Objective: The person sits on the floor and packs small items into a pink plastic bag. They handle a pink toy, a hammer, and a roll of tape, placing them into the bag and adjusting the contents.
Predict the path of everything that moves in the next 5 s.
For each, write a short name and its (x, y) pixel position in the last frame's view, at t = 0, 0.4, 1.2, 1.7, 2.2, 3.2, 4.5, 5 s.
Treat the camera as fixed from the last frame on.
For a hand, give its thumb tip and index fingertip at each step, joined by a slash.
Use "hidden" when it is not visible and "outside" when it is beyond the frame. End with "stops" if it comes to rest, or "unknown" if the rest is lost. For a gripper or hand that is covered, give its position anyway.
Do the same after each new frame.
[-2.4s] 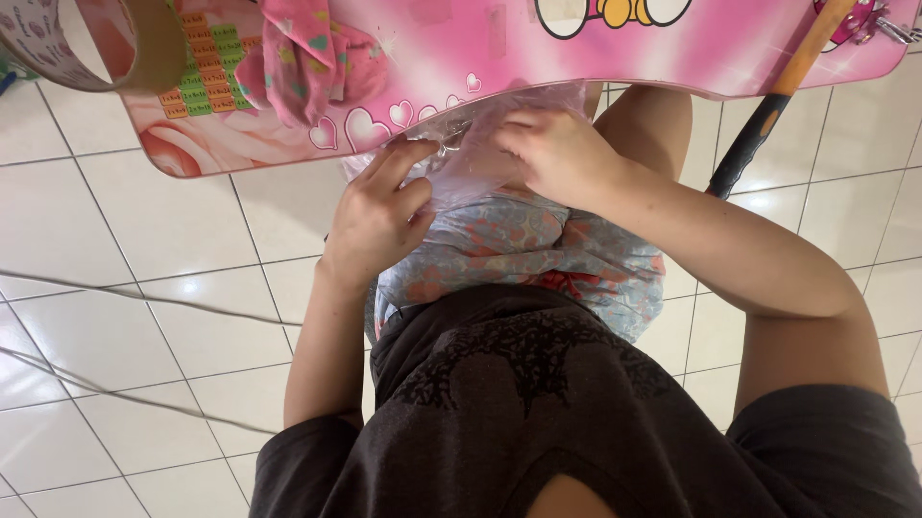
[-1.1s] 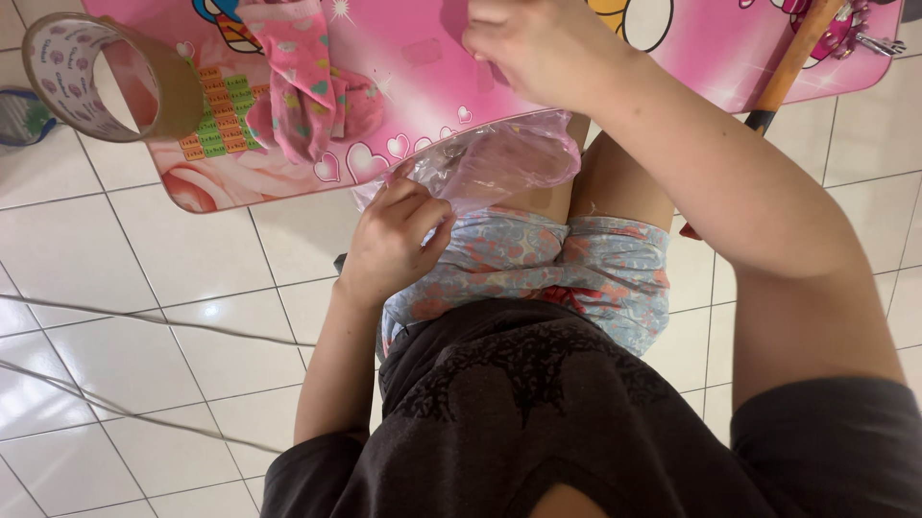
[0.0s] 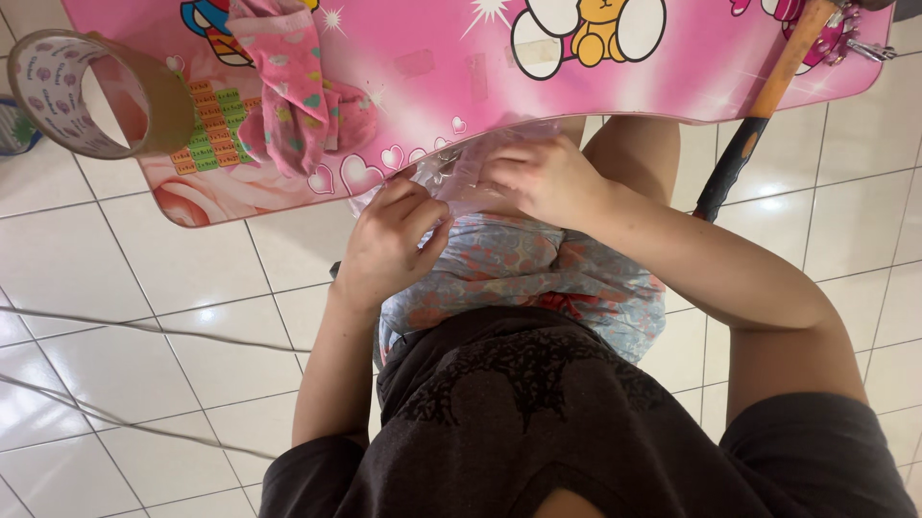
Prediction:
translucent pink plastic bag: (461, 167) (461, 165) (491, 171) (494, 175) (491, 177) stops
right hand: (494, 183)/(486, 179) (492, 196)/(484, 184) (519, 67)/(530, 68) (518, 61)/(518, 59) (517, 58)/(521, 57) (528, 70)/(526, 58) (529, 73)/(530, 71) (536, 77)/(529, 45)

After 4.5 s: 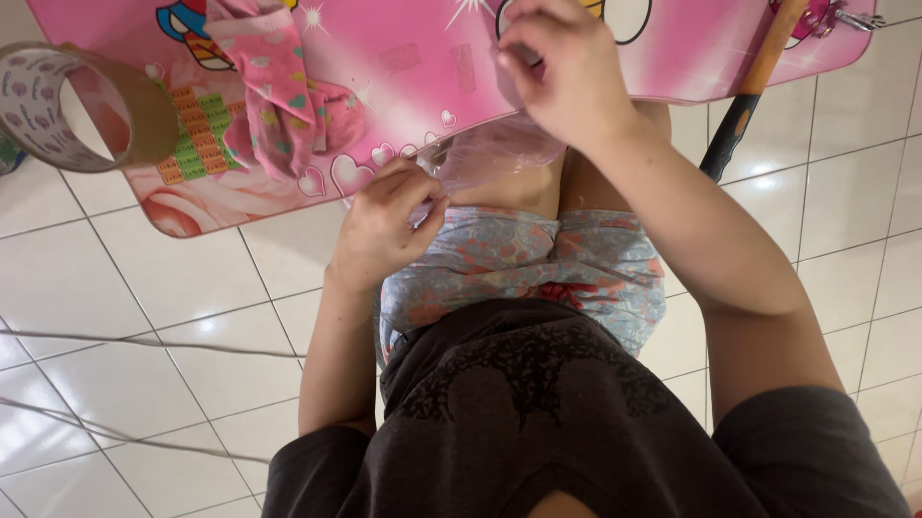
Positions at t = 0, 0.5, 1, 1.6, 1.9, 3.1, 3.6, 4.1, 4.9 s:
translucent pink plastic bag: (478, 160) (476, 158) (479, 156) (482, 158) (484, 158) (469, 166) (453, 168) (423, 172) (422, 171)
left hand: (446, 201)/(435, 200) (446, 202)/(435, 200) (445, 203)/(434, 201) (446, 203)/(435, 202) (445, 205)/(435, 202) (448, 207)/(437, 202) (451, 224)/(445, 225) (450, 241)/(446, 241) (449, 241)/(442, 241)
right hand: (517, 51)/(517, 49) (524, 56)/(516, 22) (561, 10)/(568, 15) (526, 55)/(525, 49) unknown

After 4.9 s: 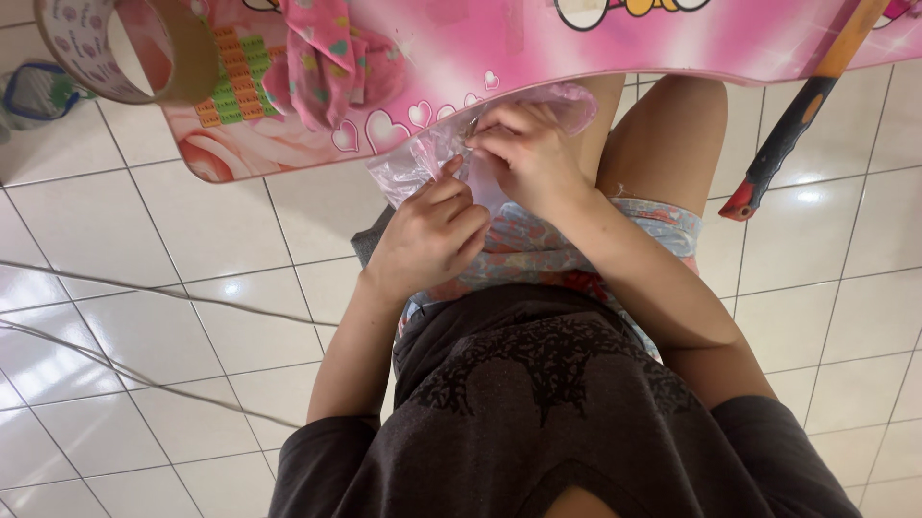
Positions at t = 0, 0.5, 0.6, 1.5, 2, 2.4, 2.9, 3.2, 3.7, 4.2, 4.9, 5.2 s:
translucent pink plastic bag: (458, 151) (461, 146) (461, 147) (467, 148) (464, 143) (473, 145) (478, 149) (501, 143) (548, 131) (555, 111) (533, 124) (551, 124)
left hand: (481, 226)/(474, 225) (482, 226)/(475, 225) (481, 226)/(475, 224) (489, 222)/(477, 214) (474, 183)/(473, 170) (446, 171)/(448, 153) (441, 177)/(433, 164) (449, 192)/(442, 188) (603, 18)/(597, 13) (588, 1)/outside (586, 1)/outside outside
right hand: (478, 154)/(481, 150) (478, 158)/(495, 161) (482, 158)/(492, 158) (495, 134)/(493, 144) (497, 134)/(516, 124) (535, 122)/(539, 98) (552, 149)/(531, 138) (588, 147)/(572, 104) (622, 106)/(625, 54) (631, 99)/(626, 32) (626, 107)/(620, 38) (626, 107)/(622, 39)

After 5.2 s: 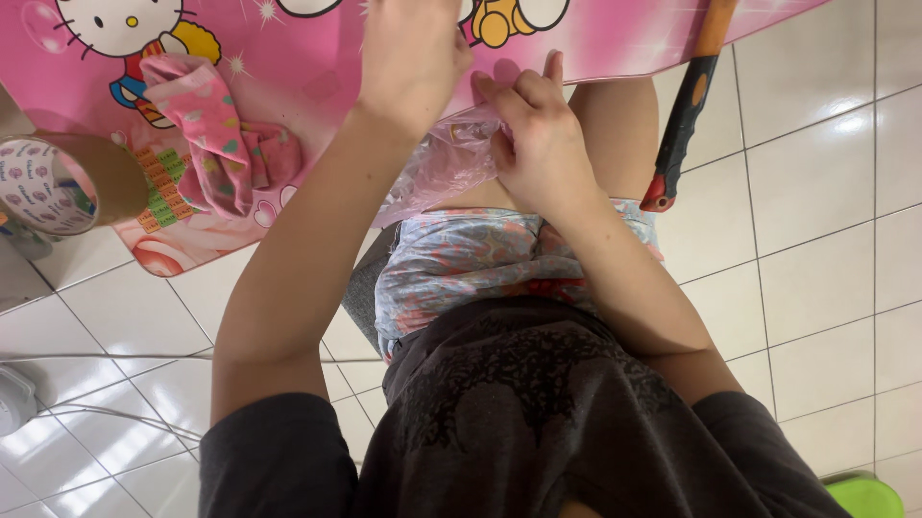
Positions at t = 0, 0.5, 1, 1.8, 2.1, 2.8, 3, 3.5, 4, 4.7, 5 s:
translucent pink plastic bag: (439, 165) (435, 169) (436, 170) (429, 177) (430, 180) (428, 180) (450, 180) (457, 162) (434, 172) (425, 176) (423, 183)
left hand: (451, 30)/(444, 17) (456, 37)/(435, 32) (458, 35)/(434, 36) (450, 35)/(425, 37) (443, 26)/(422, 30) unknown

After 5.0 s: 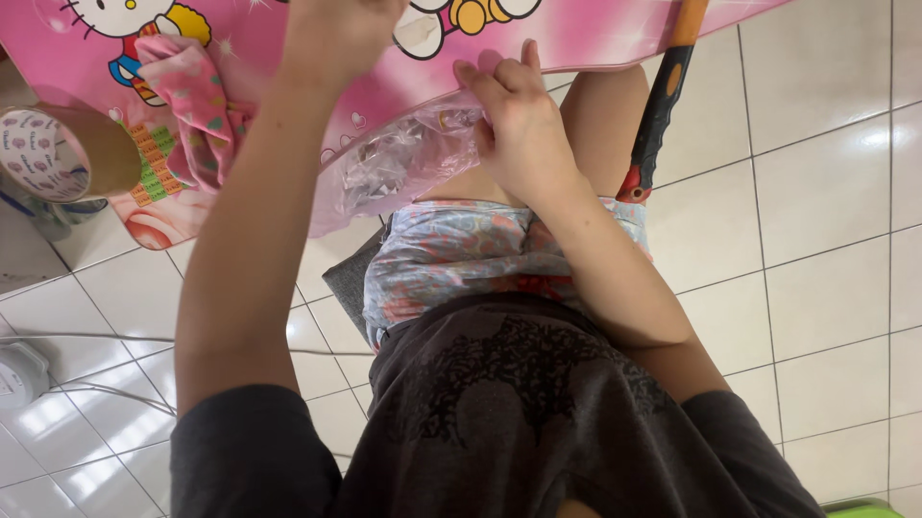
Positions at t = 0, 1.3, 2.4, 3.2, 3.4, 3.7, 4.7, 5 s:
translucent pink plastic bag: (396, 161) (416, 145) (426, 150) (414, 146) (423, 142) (417, 157) (378, 196) (349, 217)
left hand: (404, 2)/(391, 5) (406, 22)/(401, 18) (430, 41)/(425, 34) (377, 31)/(373, 23) (405, 83)/(410, 77) (411, 157)/(423, 165) (401, 171)/(403, 158) (392, 205)/(396, 186)
right hand: (493, 122)/(459, 67) (492, 122)/(455, 63) (497, 124)/(458, 66) (496, 123)/(458, 68) (493, 122)/(455, 70) (493, 123)/(456, 84) (443, 192)/(414, 166) (412, 212)/(378, 194)

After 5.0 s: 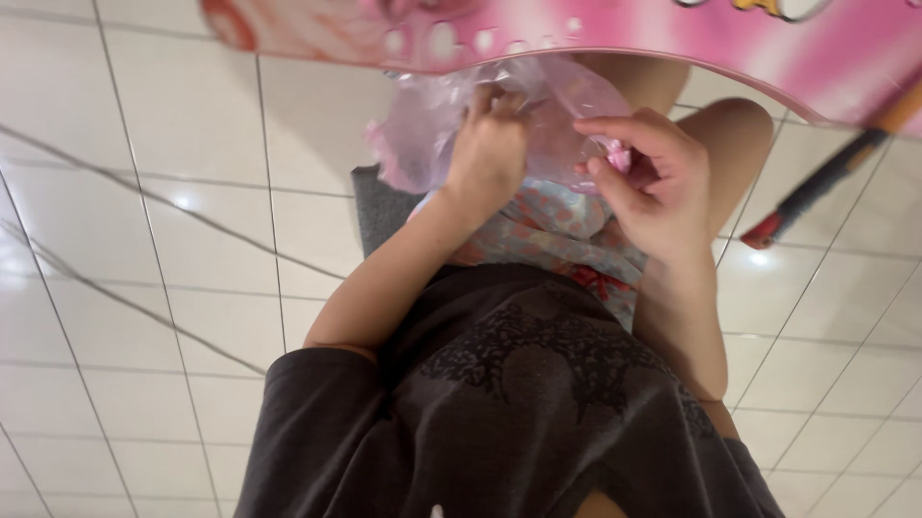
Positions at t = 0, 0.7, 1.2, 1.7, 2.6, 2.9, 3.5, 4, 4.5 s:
translucent pink plastic bag: (483, 127) (343, 120) (294, 120) (403, 151) (343, 128) (322, 114) (351, 122) (420, 134) (375, 134)
small clear plastic bottle with blue label: hidden (364, 73) (364, 73) (364, 73) (411, 129) (416, 121) (428, 106) (437, 94) hidden
left hand: (512, 137)/(528, 120) (333, 165)/(334, 161) (344, 58)/(343, 60) (373, 23)/(369, 1) (451, 153)/(445, 135) (469, 125)/(460, 116) (482, 123)/(479, 115) (491, 128)/(491, 123) (478, 167)/(467, 152)
right hand: (588, 160)/(581, 124) (396, 146)/(345, 131) (367, 168)/(325, 167) (454, 224)/(419, 223) (381, 192)/(346, 180) (367, 167)/(334, 158) (383, 191)/(362, 184) (444, 208)/(462, 191) (416, 186)/(406, 176)

